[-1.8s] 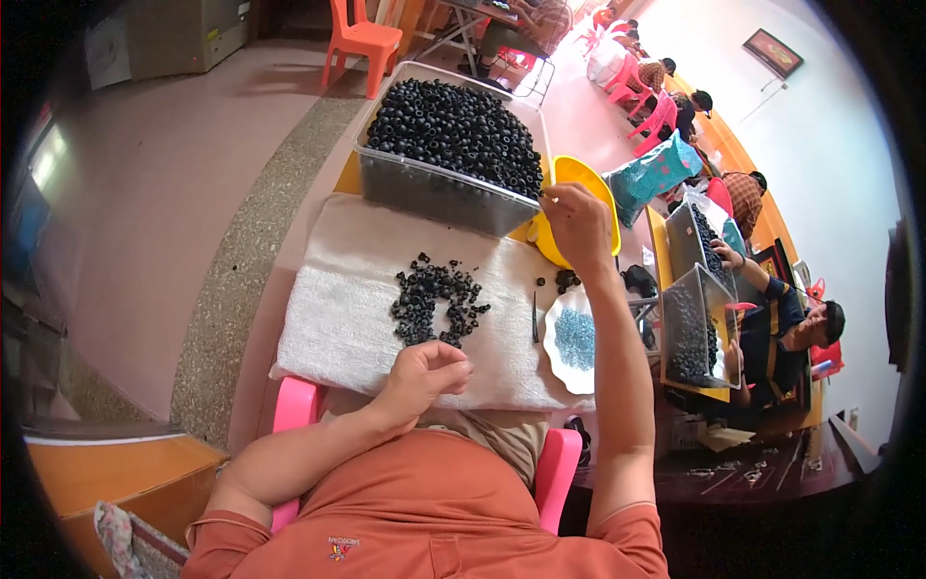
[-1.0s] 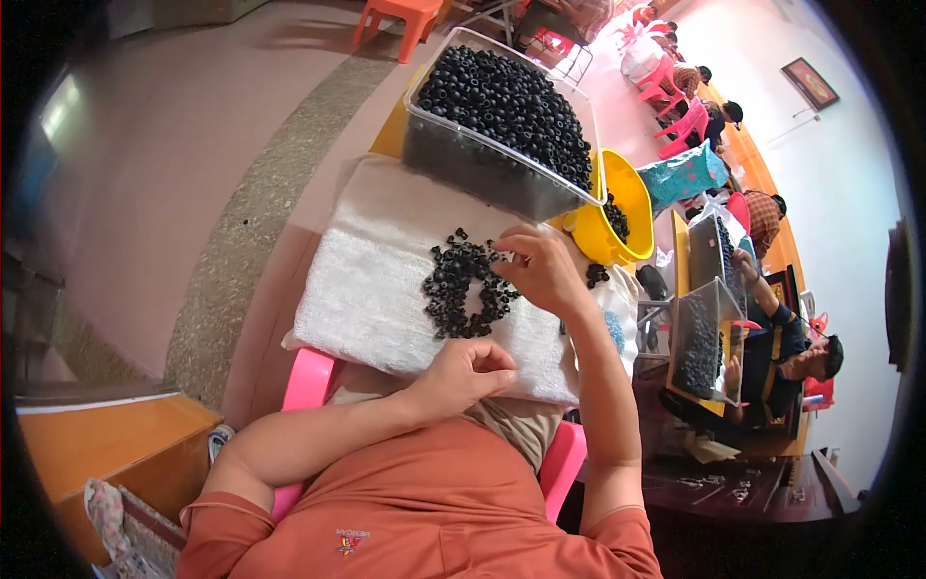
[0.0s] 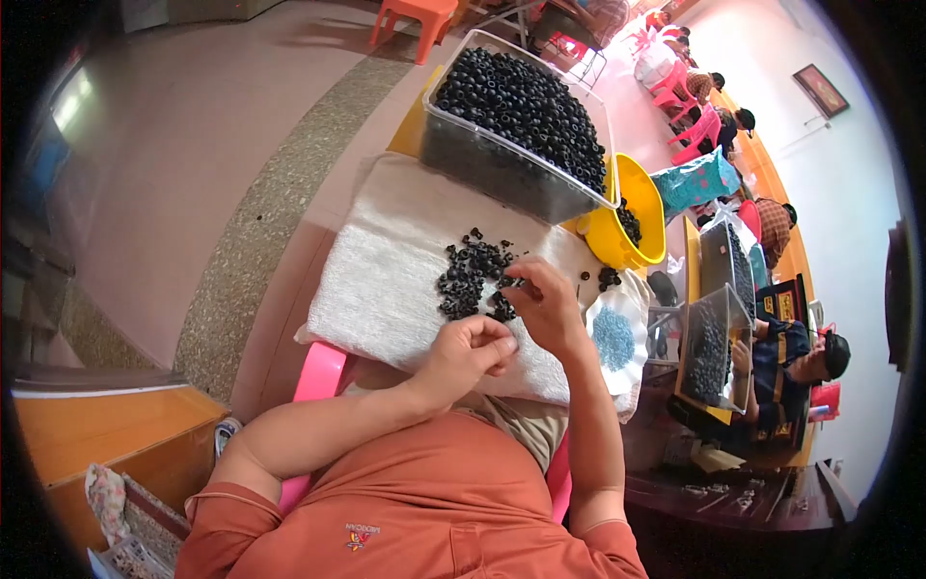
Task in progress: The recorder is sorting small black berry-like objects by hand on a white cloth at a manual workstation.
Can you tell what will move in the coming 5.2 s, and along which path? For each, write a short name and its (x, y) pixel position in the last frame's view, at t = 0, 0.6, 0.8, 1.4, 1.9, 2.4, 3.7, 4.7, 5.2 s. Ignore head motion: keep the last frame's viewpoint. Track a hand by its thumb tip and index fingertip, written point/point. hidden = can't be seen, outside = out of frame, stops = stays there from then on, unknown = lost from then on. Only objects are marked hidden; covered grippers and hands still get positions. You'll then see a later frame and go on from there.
small black plastic cap: (509, 282) (514, 337) (515, 344) (515, 348) (516, 350) (518, 355) (516, 354) hidden hidden
right hand: (510, 295)/(511, 277) (508, 353)/(513, 333) (506, 356)/(511, 337) (508, 360)/(513, 341) (508, 363)/(513, 343) (510, 365)/(515, 347) (509, 363)/(517, 345) (536, 357)/(539, 342) (537, 324)/(536, 308)

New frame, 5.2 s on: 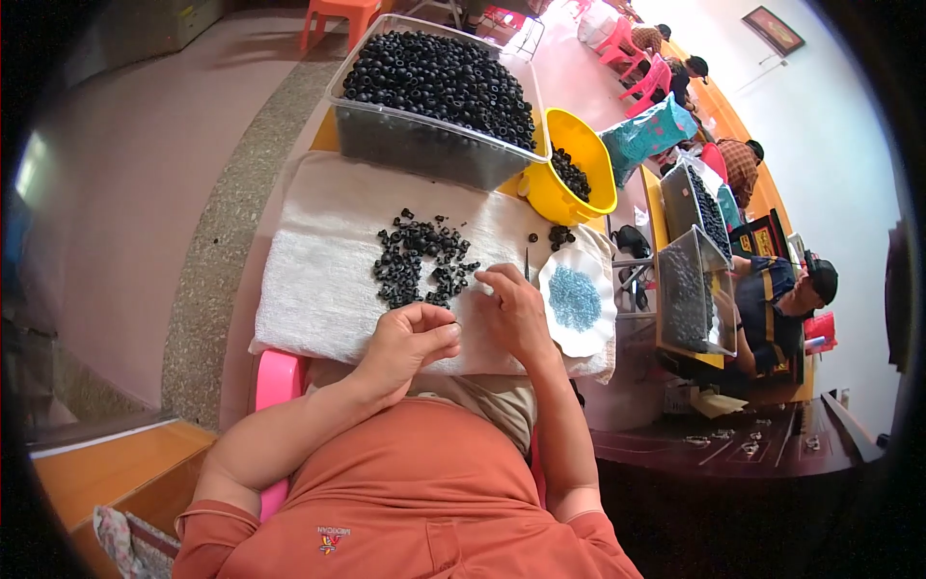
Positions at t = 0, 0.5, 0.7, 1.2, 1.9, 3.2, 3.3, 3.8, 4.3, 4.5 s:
small black plastic cap: (476, 266) (467, 270) (467, 272) (469, 273) (576, 331) (557, 325) (553, 328) hidden hidden hidden
right hand: (485, 295)/(482, 279) (479, 277)/(478, 271) (478, 279)/(478, 273) (479, 281)/(478, 273) (577, 335)/(577, 325) (559, 329)/(561, 322) (554, 333)/(559, 323) (548, 338)/(557, 327) stops

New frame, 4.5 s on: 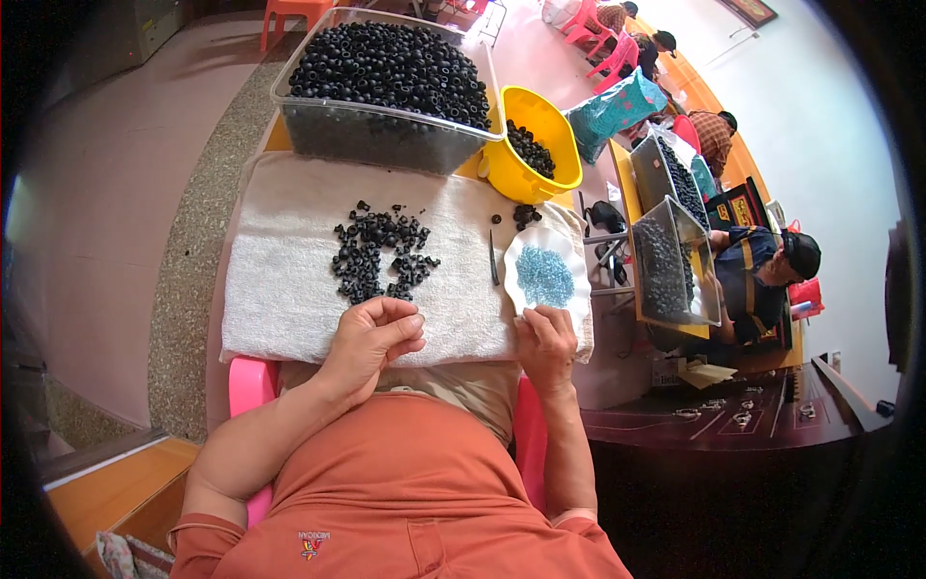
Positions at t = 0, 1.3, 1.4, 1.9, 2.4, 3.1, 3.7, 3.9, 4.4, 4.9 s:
small black plastic cap: hidden (504, 322) (485, 334) (451, 343) (446, 333) (443, 321) (444, 325) (437, 325) (441, 330) (440, 341)
tiny translucent blue bead: hidden (502, 324) (481, 337) (448, 343) (442, 335) (437, 326) (436, 325) (435, 332) (440, 332) hidden
left hand: (415, 319)/(414, 313) (430, 334)/(433, 332) (435, 339)/(437, 337) (441, 344)/(447, 349) (435, 331)/(438, 334) (426, 320)/(431, 321) (424, 322)/(430, 323) (425, 322)/(433, 319) (432, 334)/(437, 325) (439, 346)/(434, 337)
right hand: (525, 322)/(528, 312) (506, 329)/(510, 320) (486, 338)/(491, 327) (451, 354)/(452, 341) (451, 338)/(445, 329) (445, 337)/(441, 313) (446, 335)/(442, 323) (443, 335)/(442, 327) (447, 334)/(444, 331) (451, 342)/(444, 342)

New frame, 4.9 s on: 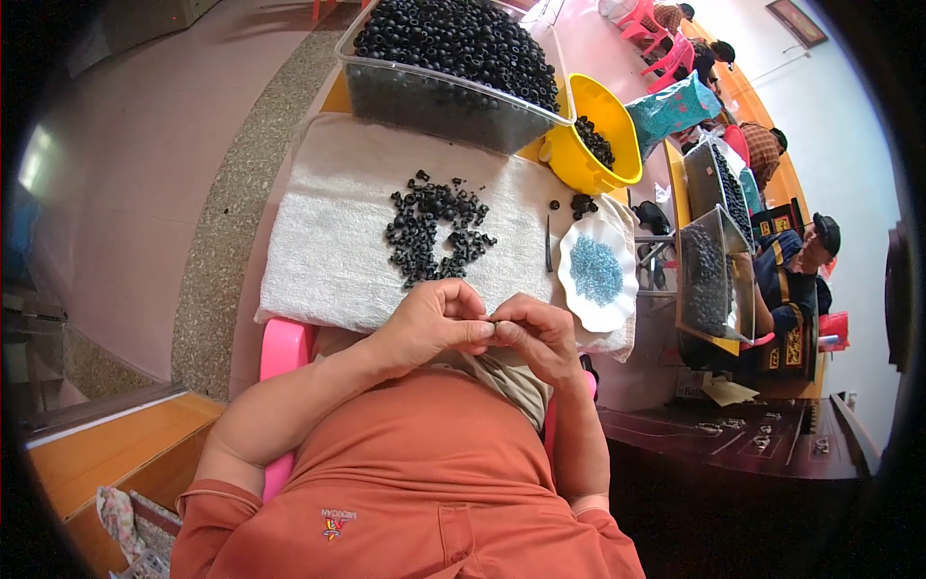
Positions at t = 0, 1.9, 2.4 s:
left hand: (489, 326)/(484, 317) (473, 297)/(475, 291) (469, 280)/(470, 276)
right hand: (501, 324)/(494, 323) (483, 321)/(479, 300) (482, 305)/(482, 285)

